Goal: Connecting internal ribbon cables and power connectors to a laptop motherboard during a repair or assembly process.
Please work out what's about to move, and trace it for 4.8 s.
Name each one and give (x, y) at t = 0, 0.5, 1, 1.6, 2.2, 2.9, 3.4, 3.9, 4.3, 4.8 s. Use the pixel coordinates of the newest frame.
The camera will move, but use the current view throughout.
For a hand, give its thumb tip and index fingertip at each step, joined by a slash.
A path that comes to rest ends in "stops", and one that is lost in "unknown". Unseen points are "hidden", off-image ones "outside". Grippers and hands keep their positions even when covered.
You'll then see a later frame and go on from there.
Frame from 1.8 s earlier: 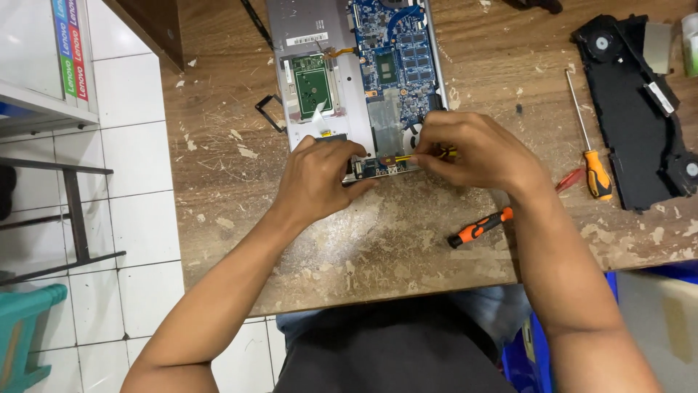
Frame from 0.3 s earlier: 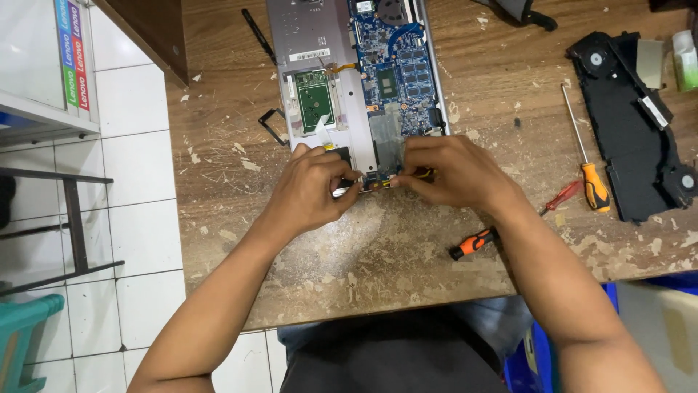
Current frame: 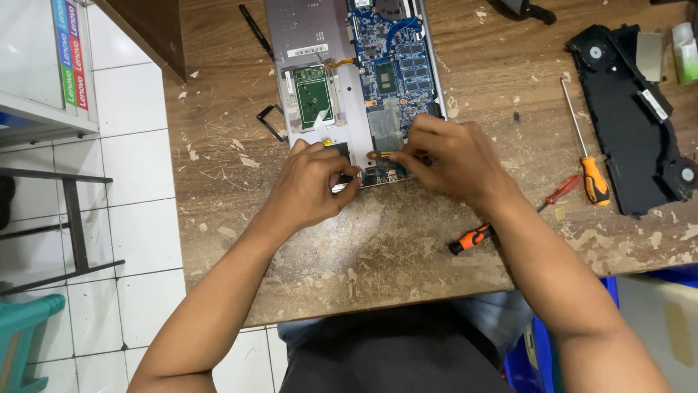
small yellow-handled brush: (395, 155) (394, 171) (408, 164) (402, 177) (406, 167) (403, 173) (406, 165) (404, 173) (403, 179) (401, 180)
right hand: (398, 158)/(411, 163) (397, 170)/(410, 172) (412, 165)/(421, 166) (402, 183)/(413, 183) (407, 169)/(417, 170) (406, 174)/(419, 175) (405, 170)/(417, 173) (407, 174)/(421, 177) (410, 184)/(420, 182) (404, 184)/(415, 180)

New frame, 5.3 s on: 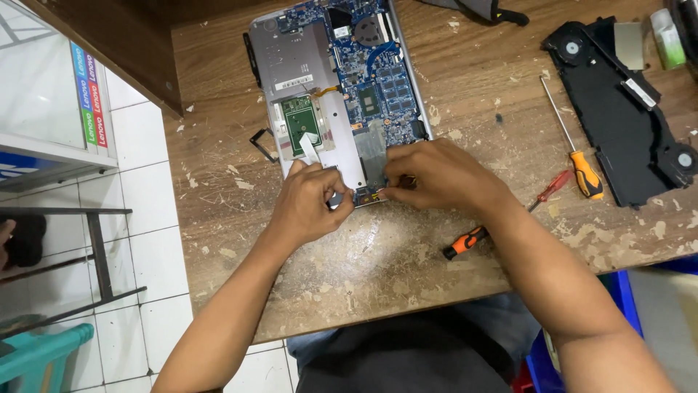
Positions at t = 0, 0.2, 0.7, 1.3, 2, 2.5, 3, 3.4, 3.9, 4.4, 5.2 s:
small yellow-handled brush: (384, 193) (377, 189) (377, 191) (381, 189) (377, 196) (374, 180) (373, 194) (367, 197) (362, 194) (366, 193) (379, 179)
left hand: (349, 196)/(339, 198) (348, 195)/(338, 202) (349, 193)/(337, 201) (348, 192)/(338, 201) (350, 195)/(340, 201) (348, 192)/(337, 202) (341, 183)/(331, 206) (339, 181)/(330, 204) (340, 181)/(339, 196) (344, 180)/(343, 194) (351, 180)/(345, 190)
right hand: (387, 195)/(396, 192) (378, 191)/(388, 189) (379, 192)/(395, 188) (386, 188)/(399, 187) (379, 199)/(397, 196) (376, 188)/(395, 188) (372, 190)/(390, 192) (368, 199)/(389, 195) (363, 195)/(381, 193) (365, 194)/(383, 193) (381, 182)/(396, 182)

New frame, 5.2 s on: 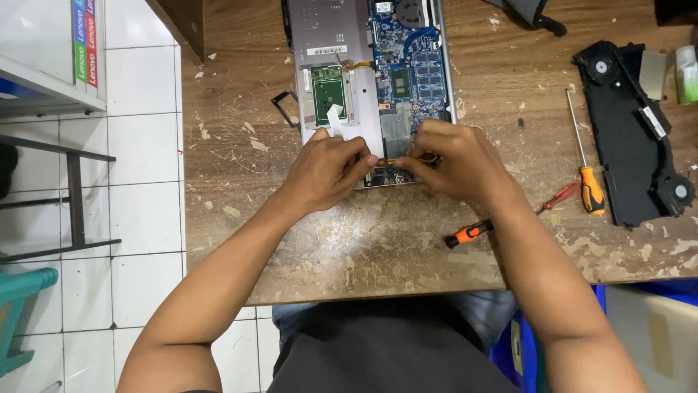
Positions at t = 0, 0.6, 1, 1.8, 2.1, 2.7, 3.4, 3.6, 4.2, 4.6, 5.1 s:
small yellow-handled brush: (399, 160) (396, 170) (398, 169) (401, 172) (401, 166) (415, 163) (411, 171) (404, 174) (404, 179) (405, 176) (416, 166)
left hand: (373, 157)/(362, 166) (358, 172)/(367, 161) (360, 173)/(367, 166) (361, 173)/(366, 166) (362, 172)/(368, 167) (365, 175)/(379, 169) (386, 191)/(381, 171) (388, 190)/(381, 172) (386, 188)/(382, 172) (387, 189)/(382, 173) (383, 193)/(381, 177)
right hand: (401, 164)/(416, 166) (396, 171)/(410, 172) (397, 171)/(411, 172) (403, 172)/(415, 173) (401, 169)/(415, 173) (418, 164)/(429, 166) (412, 175)/(425, 177) (408, 177)/(421, 177) (409, 181)/(420, 184) (412, 181)/(422, 180) (419, 169)/(431, 171)

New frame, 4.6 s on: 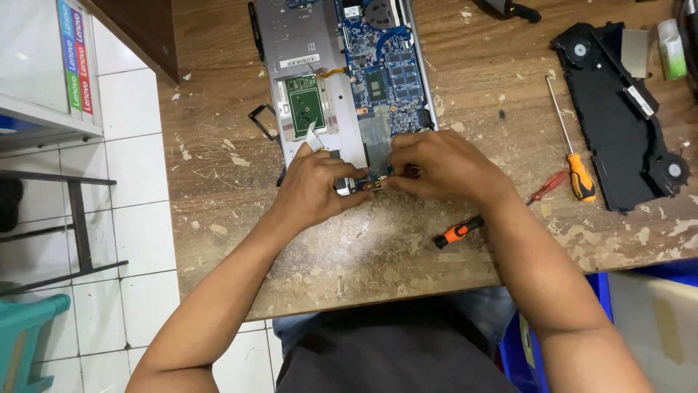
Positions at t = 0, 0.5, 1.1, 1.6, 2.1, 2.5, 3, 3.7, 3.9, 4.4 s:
small yellow-handled brush: (386, 181) (397, 170) (394, 178) (408, 187) (405, 188) (410, 183) (400, 187) (426, 152) (432, 145) (425, 160)
left hand: (370, 195)/(364, 179) (367, 200)/(363, 184) (360, 207)/(361, 192) (365, 206)/(359, 191) (368, 207)/(355, 188) (370, 206)/(355, 187) (372, 205)/(355, 189) (373, 222)/(361, 208) (375, 222)/(362, 207) (380, 222)/(363, 204)
right hand: (394, 185)/(404, 183) (400, 172)/(412, 174) (397, 181)/(409, 181) (411, 188)/(422, 188) (410, 187)/(421, 189) (412, 186)/(427, 184) (404, 188)/(416, 189) (426, 158)/(432, 152) (432, 152)/(436, 146) (435, 163)/(437, 165)

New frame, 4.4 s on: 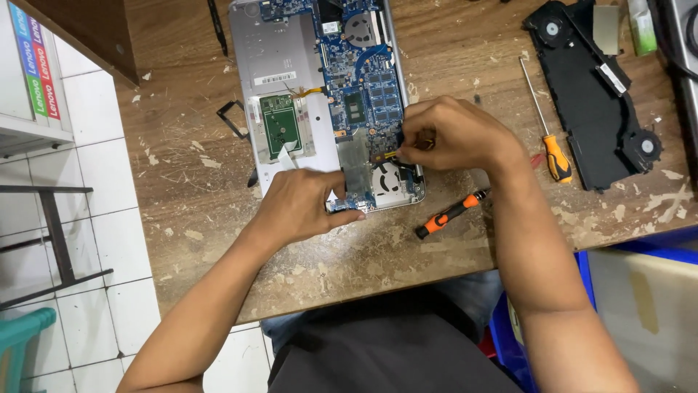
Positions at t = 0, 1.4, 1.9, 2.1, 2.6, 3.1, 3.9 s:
small yellow-handled brush: (401, 151) (403, 145) (406, 147) (395, 155) (396, 159) (397, 142) (389, 143)
translucent grey plastic film: (354, 162) (354, 162) (354, 162) (360, 165) (359, 164) (356, 178) (383, 193)
left hand: (359, 216)/(342, 199) (358, 208)/(337, 198) (356, 191)/(347, 177) (356, 172)/(367, 145) (348, 154)/(359, 139) (333, 174)/(336, 187) (351, 217)/(354, 224)
right hand: (411, 153)/(413, 155) (409, 148)/(418, 149) (412, 151)/(417, 151) (405, 157)/(407, 161) (404, 160)/(403, 164) (406, 147)/(404, 148) (396, 149)/(392, 144)

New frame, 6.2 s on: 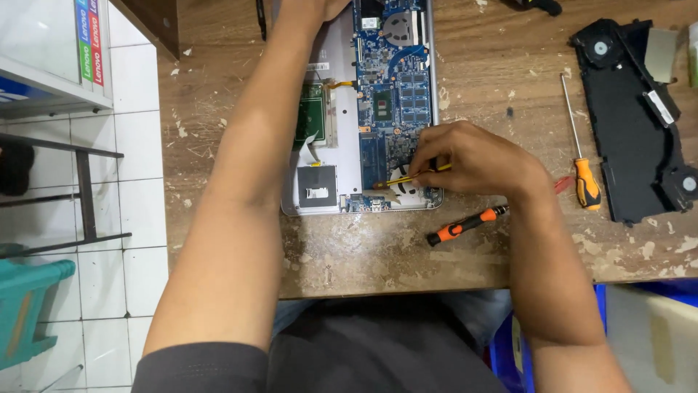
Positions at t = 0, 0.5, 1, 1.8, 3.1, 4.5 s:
translucent grey plastic film: (393, 190) (393, 190) (393, 190) (384, 202) (376, 202) hidden
right hand: (418, 186)/(409, 179) (416, 185)/(407, 180) (414, 188)/(407, 181) (431, 177)/(422, 166) (423, 178)/(429, 173) (413, 181)/(424, 182)

